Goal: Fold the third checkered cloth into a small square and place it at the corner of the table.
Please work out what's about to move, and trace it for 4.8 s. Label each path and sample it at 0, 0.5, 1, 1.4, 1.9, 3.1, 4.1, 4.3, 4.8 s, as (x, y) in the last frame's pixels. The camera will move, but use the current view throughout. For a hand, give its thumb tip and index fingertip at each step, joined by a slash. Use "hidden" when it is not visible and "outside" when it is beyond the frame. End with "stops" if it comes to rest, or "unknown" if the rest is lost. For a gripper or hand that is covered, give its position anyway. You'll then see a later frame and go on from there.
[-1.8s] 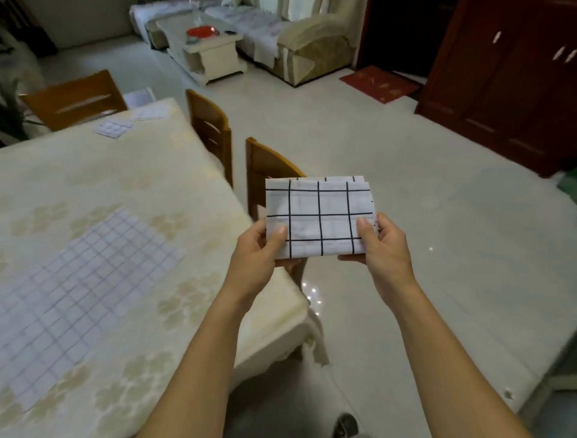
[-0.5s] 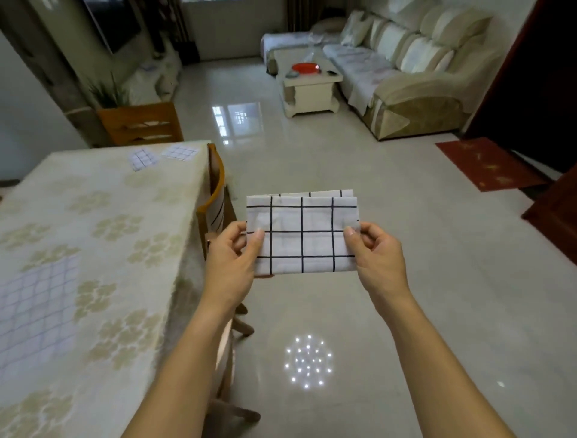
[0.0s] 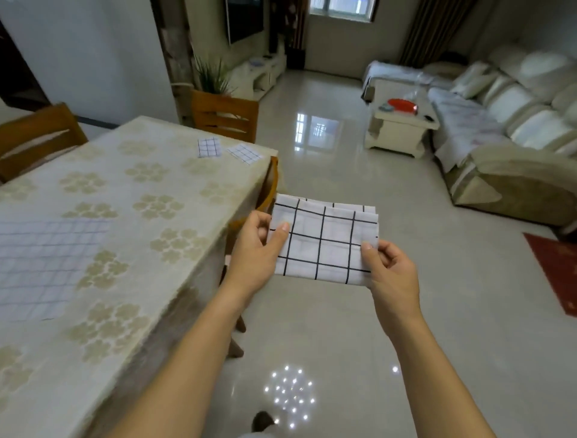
folded white checkered cloth: (323, 240) (328, 159) (330, 122) (309, 110) (301, 83) (240, 49) (186, 59) (171, 57) (161, 65)
left hand: (289, 218)/(281, 223) (303, 147)/(299, 149) (316, 108)/(313, 107) (295, 100)/(294, 97) (288, 73)/(288, 71) (232, 40)/(231, 41) (192, 52)/(191, 54) (177, 50)/(177, 53) (172, 56)/(174, 59)
right hand: (365, 246)/(360, 246) (358, 155)/(355, 157) (353, 115)/(351, 117) (327, 102)/(328, 103) (314, 78)/(315, 79) (249, 43)/(251, 47) (185, 51)/(186, 54) (169, 50)/(169, 50) (150, 59)/(146, 58)

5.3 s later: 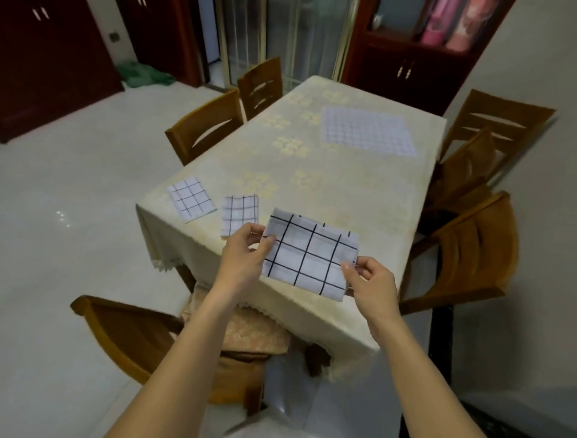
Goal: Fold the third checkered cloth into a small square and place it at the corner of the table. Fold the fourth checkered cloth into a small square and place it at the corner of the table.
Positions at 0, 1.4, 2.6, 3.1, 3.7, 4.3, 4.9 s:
folded white checkered cloth: (309, 254) (290, 236) (290, 243) (290, 243) (290, 243) (290, 243) hidden
left hand: (273, 233)/(269, 235) (271, 239)/(271, 242) (254, 253)/(250, 257) outside outside outside outside
right hand: (345, 263)/(345, 264) (307, 217)/(308, 218) (307, 227)/(303, 228) (78, 348)/(81, 338) outside outside outside

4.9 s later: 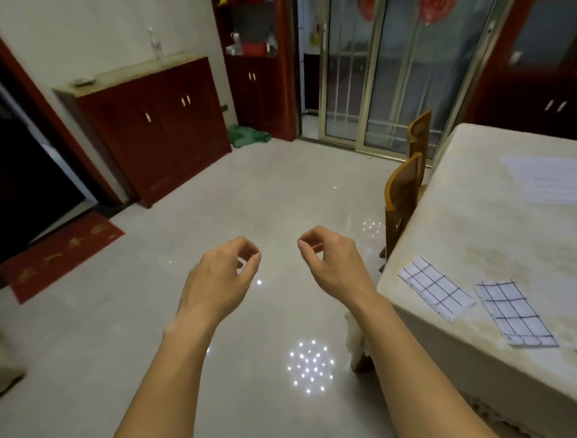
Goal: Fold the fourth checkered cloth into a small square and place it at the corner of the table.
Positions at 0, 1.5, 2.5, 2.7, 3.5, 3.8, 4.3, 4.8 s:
left hand: (258, 253)/(257, 255) (361, 98)/(360, 101) (399, 69)/(398, 71) (410, 61)/(409, 62) (453, 47)/(453, 48) (473, 50)/(472, 51) (529, 50)/(529, 51) outside
right hand: (301, 241)/(300, 244) (388, 98)/(386, 100) (417, 71)/(415, 73) (425, 67)/(424, 69) (465, 52)/(464, 55) (485, 55)/(484, 58) (535, 59)/(533, 61) outside

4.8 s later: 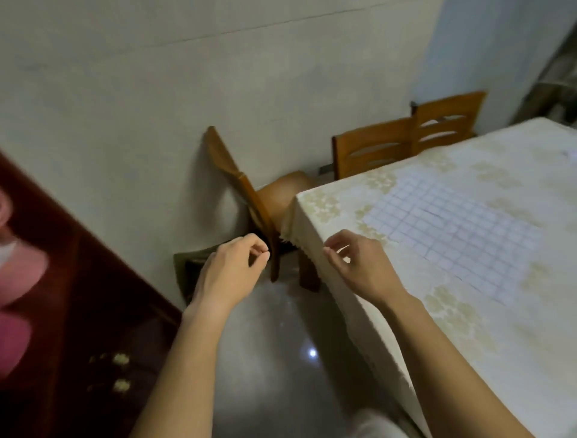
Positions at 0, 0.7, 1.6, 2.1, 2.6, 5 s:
white checkered cloth: (455, 233) (455, 233) (441, 224) (438, 245) (446, 249) (419, 213)
left hand: (266, 252)/(266, 252) (373, 191)/(375, 189) (419, 204)/(425, 202) (435, 224)/(444, 204) (458, 217)/(468, 207) (423, 181)/(421, 181)
right hand: (325, 249)/(325, 249) (412, 202)/(410, 204) (445, 216)/(468, 223) (465, 224)/(488, 224) (487, 243)/(520, 260) (445, 173)/(451, 177)

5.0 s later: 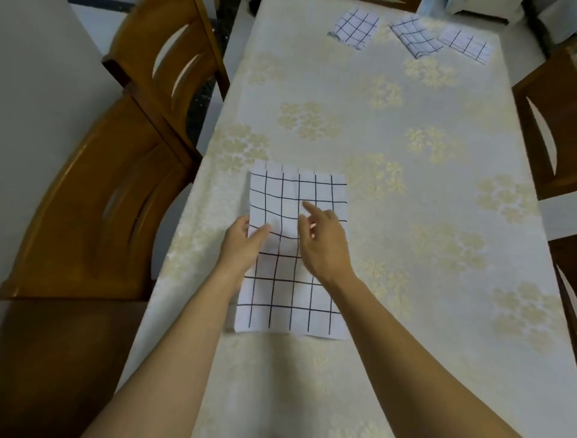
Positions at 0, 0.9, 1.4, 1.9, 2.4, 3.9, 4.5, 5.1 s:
white checkered cloth: (290, 253) (290, 255) (320, 268) (359, 268) (359, 240) (358, 237) stops
left hand: (268, 223)/(259, 215) (325, 243)/(351, 221) (365, 250)/(356, 236) (357, 219)/(347, 218) (336, 183)/(332, 164) (323, 195)/(315, 165) (352, 221)/(351, 192) (357, 228)/(349, 197)
right hand: (303, 213)/(305, 200) (330, 260)/(342, 267) (361, 260)/(370, 261) (377, 219)/(380, 220) (382, 191)/(397, 172) (390, 204)/(405, 182) (412, 209)/(442, 207) (432, 221)/(442, 235)

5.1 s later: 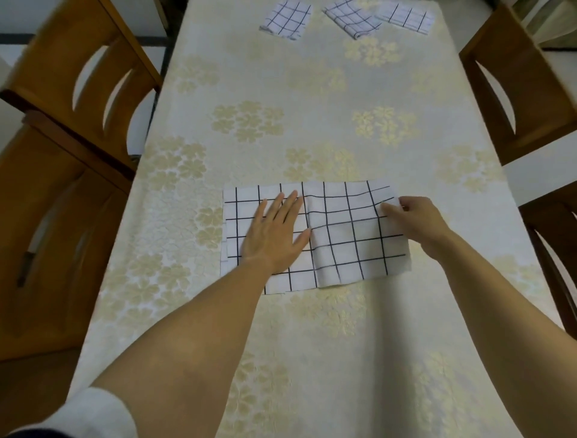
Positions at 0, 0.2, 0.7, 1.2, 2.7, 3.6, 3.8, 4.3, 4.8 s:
white checkered cloth: (314, 237) (316, 234) (307, 233) (257, 236) (267, 240) (299, 262) (304, 261) (312, 253) (312, 253)
left hand: (308, 228)/(296, 195) (308, 228)/(300, 196) (310, 229)/(300, 196) (278, 211)/(277, 193) (285, 224)/(281, 194) (308, 205)/(303, 203) (292, 206)/(287, 208) (296, 230)/(298, 202) (300, 227)/(304, 193)
right hand: (385, 207)/(397, 220) (395, 197)/(394, 207) (337, 166)/(342, 179) (255, 191)/(260, 188) (283, 240)/(297, 210) (321, 221)/(324, 222) (331, 220)/(342, 226) (302, 232)/(307, 211) (317, 231)/(331, 206)

